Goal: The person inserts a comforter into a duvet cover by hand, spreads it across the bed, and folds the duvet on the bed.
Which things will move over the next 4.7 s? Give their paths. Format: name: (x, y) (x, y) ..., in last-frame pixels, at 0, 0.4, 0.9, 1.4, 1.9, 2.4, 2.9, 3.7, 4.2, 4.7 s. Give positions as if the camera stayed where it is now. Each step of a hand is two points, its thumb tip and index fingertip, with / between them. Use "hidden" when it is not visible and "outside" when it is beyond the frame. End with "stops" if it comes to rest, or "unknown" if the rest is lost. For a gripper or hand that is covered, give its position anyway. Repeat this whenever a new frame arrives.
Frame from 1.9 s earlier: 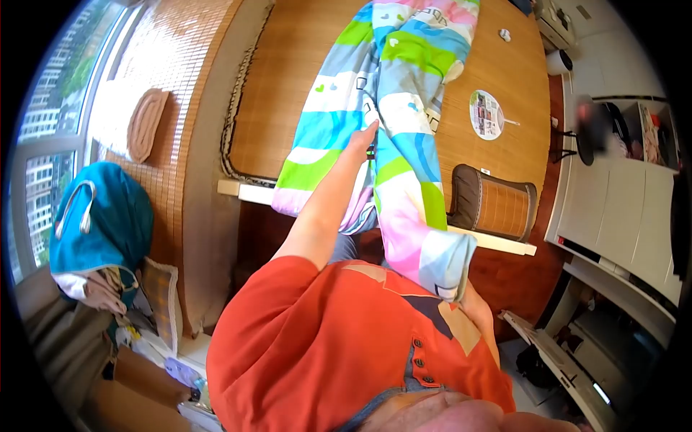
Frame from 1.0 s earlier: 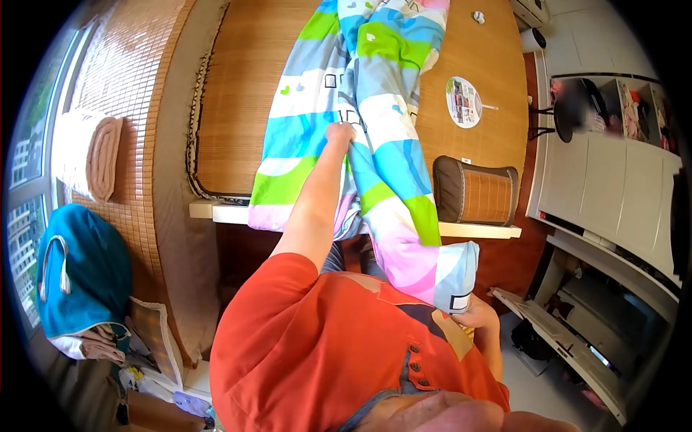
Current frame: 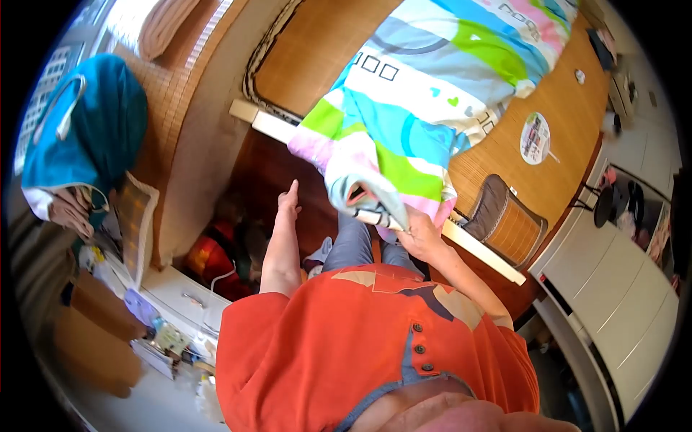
colorful striped duvet: (427, 97) (406, 105) (403, 111) (418, 125) (520, 143) (568, 154) (590, 199) (532, 174) (569, 204) (571, 200)
left hand: (294, 178)/(290, 190) (318, 165)/(337, 172) (294, 205)/(300, 189) (317, 165)/(328, 156) (512, 122)/(524, 118) (594, 123)/(602, 124) (600, 170)/(605, 166) (465, 278)/(470, 264) (508, 300)/(519, 276) (510, 287)/(511, 235)
right hand: (392, 229)/(390, 218) (419, 238)/(414, 223) (344, 215)/(339, 196) (389, 227)/(403, 195) (445, 215)/(482, 205) (509, 194)/(524, 189) (515, 233)/(520, 214) (451, 242)/(461, 236) (440, 288)/(456, 249) (497, 246)/(505, 238)

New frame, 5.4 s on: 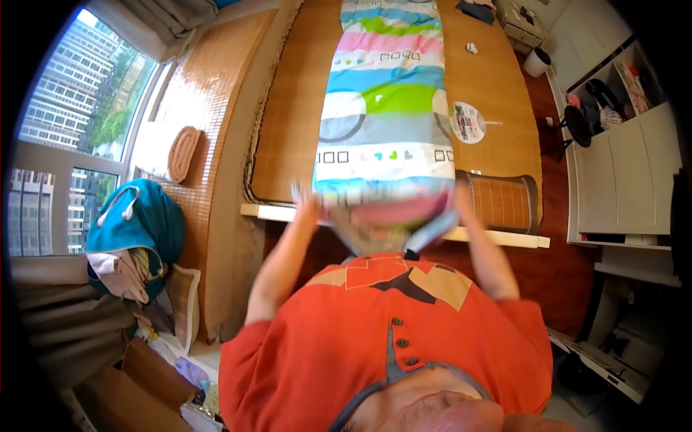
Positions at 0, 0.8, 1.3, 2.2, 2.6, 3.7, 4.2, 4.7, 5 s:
colorful striped duvet: (385, 113) (401, 138) (405, 140) (411, 133) (409, 134) (390, 153) (392, 133) (386, 137) (383, 137)
left hand: (315, 189)/(312, 186) (321, 279)/(314, 277) (321, 242)/(319, 236) (331, 190)/(333, 191) (357, 216)/(354, 193) (304, 225)/(307, 226) (314, 163)/(299, 148) (324, 187)/(307, 186) (324, 179)/(317, 185)
right hand: (452, 186)/(450, 190) (437, 269)/(440, 259) (463, 236)/(459, 225) (470, 198)/(473, 204) (456, 219)/(465, 202) (464, 243)/(461, 244) (463, 192)/(471, 191) (435, 197)/(453, 197) (438, 194)/(445, 198)

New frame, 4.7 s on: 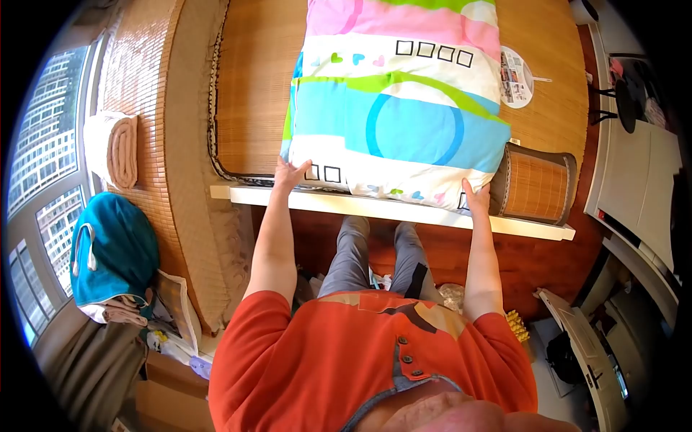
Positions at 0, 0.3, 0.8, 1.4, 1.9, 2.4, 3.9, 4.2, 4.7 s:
colorful striped duvet: (398, 86) (394, 87) (390, 126) (384, 112) (372, 106) (370, 97) (378, 95) (388, 112) (390, 102)
left hand: (309, 163)/(285, 158) (308, 155)/(298, 160) (270, 199)/(270, 206) (280, 218)/(280, 223) (250, 227)/(255, 227) (253, 202)/(255, 209) (279, 213)/(283, 217) (282, 229)/(280, 228) (228, 174)/(232, 166)
right hand: (464, 182)/(484, 179) (468, 177)/(474, 178) (494, 212)/(492, 214) (477, 224)/(477, 225) (491, 223)/(488, 224) (499, 199)/(498, 204) (477, 216)/(469, 215) (477, 230)/(472, 227) (532, 187)/(537, 175)

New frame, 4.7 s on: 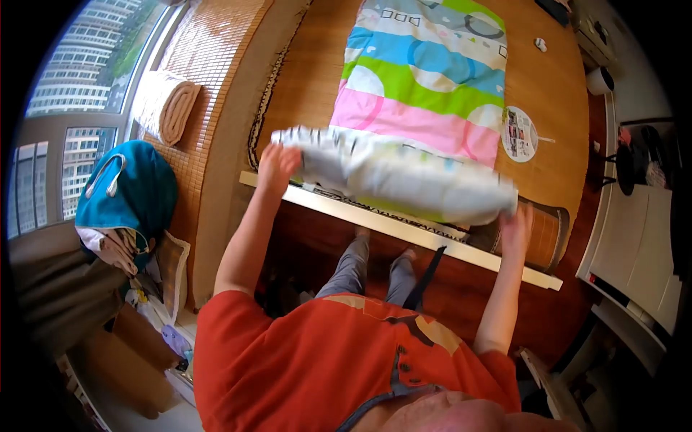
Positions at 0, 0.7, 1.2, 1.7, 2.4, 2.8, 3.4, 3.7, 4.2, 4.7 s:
colorful striped duvet: (416, 124) (409, 101) (411, 101) (412, 106) (409, 116) (409, 116) (401, 158) (406, 126) (401, 131) (374, 158)
left hand: (280, 147)/(283, 144) (335, 135)/(323, 134) (323, 116)/(322, 123) (304, 112)/(308, 121) (314, 135)/(305, 140) (334, 139)/(332, 140) (279, 158)/(286, 158) (304, 136)/(299, 134) (332, 156)/(332, 162) (288, 123)/(284, 122)
right hand: (518, 210)/(524, 204) (475, 169)/(483, 170) (489, 169)/(488, 173) (500, 173)/(498, 181) (481, 188)/(483, 194) (474, 185)/(472, 189) (501, 225)/(491, 220) (478, 203)/(488, 202) (463, 188)/(467, 189) (485, 188)/(478, 184)

